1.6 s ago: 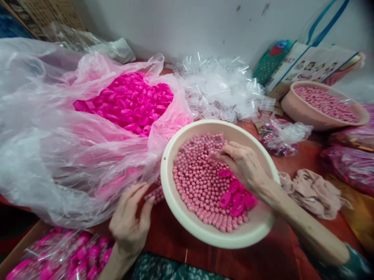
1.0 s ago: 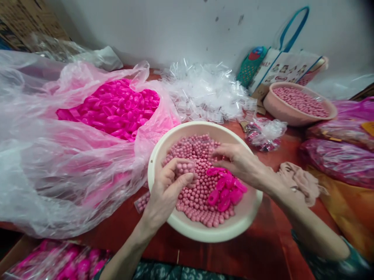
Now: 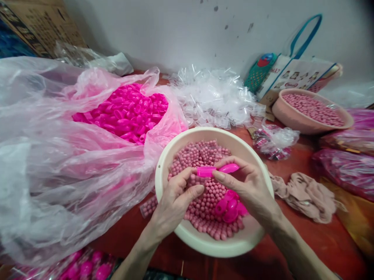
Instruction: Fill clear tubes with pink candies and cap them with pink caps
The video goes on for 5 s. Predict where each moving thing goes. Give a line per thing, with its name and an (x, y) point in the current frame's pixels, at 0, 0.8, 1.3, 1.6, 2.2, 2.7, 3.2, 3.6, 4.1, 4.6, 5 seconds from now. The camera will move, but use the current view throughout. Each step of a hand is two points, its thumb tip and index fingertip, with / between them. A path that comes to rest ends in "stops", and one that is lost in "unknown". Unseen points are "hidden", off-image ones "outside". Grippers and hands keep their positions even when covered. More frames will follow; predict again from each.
clear tube of pink candies: (191, 180) (200, 183) (202, 188) (199, 187) (195, 184) (194, 182) (191, 187) (191, 181) (192, 184) (189, 184) (191, 187)
pink flip-top cap: (210, 171) (216, 169) (209, 179) (205, 177) (200, 174) (200, 172) (197, 177) (194, 172) (200, 174) (193, 172) (196, 174)
left hand: (205, 184)/(208, 172) (208, 188)/(210, 187) (209, 191)/(208, 193) (206, 189)/(204, 192) (202, 186)/(201, 192) (201, 183)/(202, 168) (199, 183)/(201, 167) (198, 179)/(198, 164) (199, 182)/(196, 159) (195, 178)/(195, 159) (195, 179)/(197, 164)
right hand: (215, 175)/(217, 171) (222, 179)/(217, 168) (223, 187)/(213, 183) (218, 185)/(208, 181) (211, 180)/(204, 180) (200, 192)/(205, 174) (194, 196)/(201, 175) (196, 196)/(201, 170) (195, 195)/(193, 167) (193, 190)/(188, 171) (182, 196)/(198, 188)

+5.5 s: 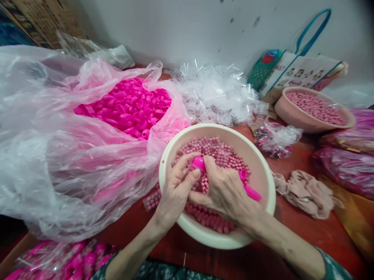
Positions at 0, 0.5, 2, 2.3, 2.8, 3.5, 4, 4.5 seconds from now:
clear tube of pink candies: (195, 177) (152, 200) (142, 189) stops
pink flip-top cap: (198, 164) (153, 188) (148, 178) stops
clear tube of pink candies: hidden (242, 165) (203, 174) (201, 173) (202, 174) (202, 179) (203, 183) (199, 181)
pink flip-top cap: hidden hidden (214, 187) (219, 173) (219, 164) (211, 173) (210, 176) (205, 173)
left hand: (200, 170)/(200, 157) (152, 196)/(150, 181) (208, 177)/(208, 169) (205, 175)/(206, 168) (206, 177)/(207, 168) (209, 182)/(212, 172) (211, 183)/(215, 173) (206, 179)/(209, 172)
right hand: (186, 190)/(201, 169) (244, 169)/(248, 173) (228, 188)/(228, 192) (223, 179)/(223, 180) (231, 175)/(221, 161) (226, 188)/(213, 171) (229, 185)/(211, 177) (221, 182)/(206, 172)

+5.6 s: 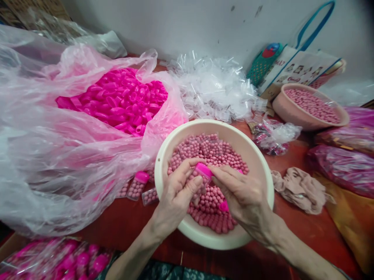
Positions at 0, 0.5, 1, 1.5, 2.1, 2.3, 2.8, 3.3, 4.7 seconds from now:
clear tube of pink candies: (197, 180) (197, 179) (196, 184) (202, 183) (196, 187) (197, 182) (197, 188) (137, 193) hidden
pink flip-top cap: (204, 170) (202, 168) (199, 171) (209, 173) (199, 175) (202, 169) (201, 175) (145, 182) hidden
clear tube of pink candies: hidden hidden hidden hidden hidden hidden hidden (240, 161) (212, 171)
left hand: (206, 176)/(206, 163) (200, 173)/(203, 159) (201, 174)/(203, 163) (206, 181)/(204, 156) (202, 178)/(205, 168) (202, 172)/(202, 157) (205, 180)/(208, 169) (148, 189)/(146, 173) (218, 176)/(220, 168)
right hand: (221, 182)/(206, 169) (194, 198)/(201, 169) (193, 197)/(199, 184) (211, 197)/(210, 165) (199, 182)/(201, 187) (193, 193)/(197, 168) (182, 198)/(205, 188) (239, 164)/(245, 170) (226, 168)/(224, 171)

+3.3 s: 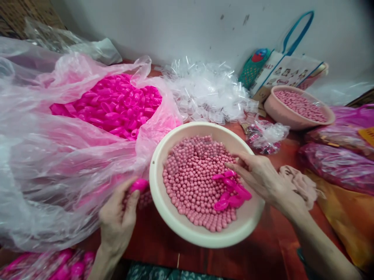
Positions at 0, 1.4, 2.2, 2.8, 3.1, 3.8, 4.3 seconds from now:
clear tube of pink candies: (231, 161) (203, 171) (198, 173) (194, 176) (196, 178) stops
pink flip-top cap: hidden (223, 180) (225, 163) (207, 173) (207, 174) (202, 171) (204, 172)
left hand: (142, 192)/(140, 177) (209, 176)/(211, 168) (202, 179)/(203, 172) (202, 181)/(205, 170) (202, 182)/(206, 170) (202, 182)/(207, 179) (202, 180)/(205, 160)
right hand: (231, 164)/(236, 170) (216, 168)/(215, 171) (226, 158)/(224, 155) (214, 172)/(210, 167) (215, 180)/(208, 179) (212, 181)/(208, 190) (194, 194)/(208, 186)

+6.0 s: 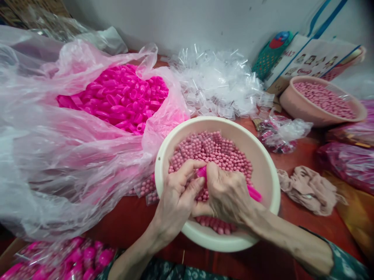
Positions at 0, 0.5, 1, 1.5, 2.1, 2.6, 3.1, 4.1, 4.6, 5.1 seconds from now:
clear tube of pink candies: (198, 184) (195, 181) (192, 183) (195, 178) (192, 182) (129, 194) (141, 193) (139, 203) stops
pink flip-top cap: (203, 172) (201, 169) (195, 169) (202, 166) (196, 169) (135, 182) (150, 182) (151, 192) stops
clear tube of pink candies: hidden hidden hidden hidden hidden (228, 147) (232, 148) (204, 176) (208, 178) (202, 180)
pink flip-top cap: hidden hidden hidden hidden hidden (238, 183) (238, 183) (236, 183) (243, 168) (220, 175)
left hand: (204, 176)/(209, 164) (207, 176)/(208, 165) (205, 173)/(202, 165) (206, 176)/(202, 158) (204, 176)/(200, 166) (139, 187)/(130, 174) (147, 189)/(148, 179) (212, 180)/(213, 173) (214, 182)/(215, 176) (215, 186)/(220, 175)
right hand: (200, 181)/(203, 185) (190, 188)/(202, 181) (200, 182)/(196, 178) (193, 192)/(204, 175) (179, 193)/(201, 182) (234, 148)/(231, 138) (230, 151)/(238, 152) (244, 189)/(243, 193) (241, 170)/(237, 165) (227, 173)/(228, 166)

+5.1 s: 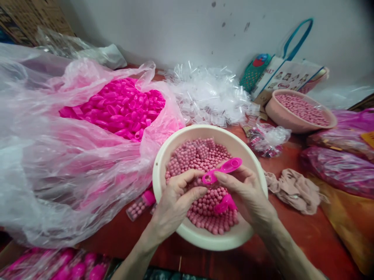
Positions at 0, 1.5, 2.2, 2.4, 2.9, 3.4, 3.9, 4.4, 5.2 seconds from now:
clear tube of pink candies: (197, 182) (197, 186) (195, 184) (195, 184) (194, 184) (194, 184) (189, 189) (190, 186) (138, 205)
pink flip-top cap: (213, 177) (206, 179) (202, 175) (202, 176) (200, 176) (201, 174) (193, 177) (198, 174) (147, 196)
left hand: (208, 187)/(212, 177) (208, 187)/(210, 187) (204, 181)/(205, 182) (204, 181)/(204, 169) (202, 180)/(204, 166) (201, 181)/(199, 158) (199, 180)/(198, 172) (203, 184)/(200, 168) (144, 198)/(145, 187)
right hand: (218, 174)/(219, 169) (215, 180)/(209, 185) (198, 199)/(204, 180) (196, 194)/(207, 189) (196, 199)/(200, 176) (202, 194)/(201, 170) (195, 186)/(195, 187) (189, 199)/(194, 179) (244, 186)/(236, 187)

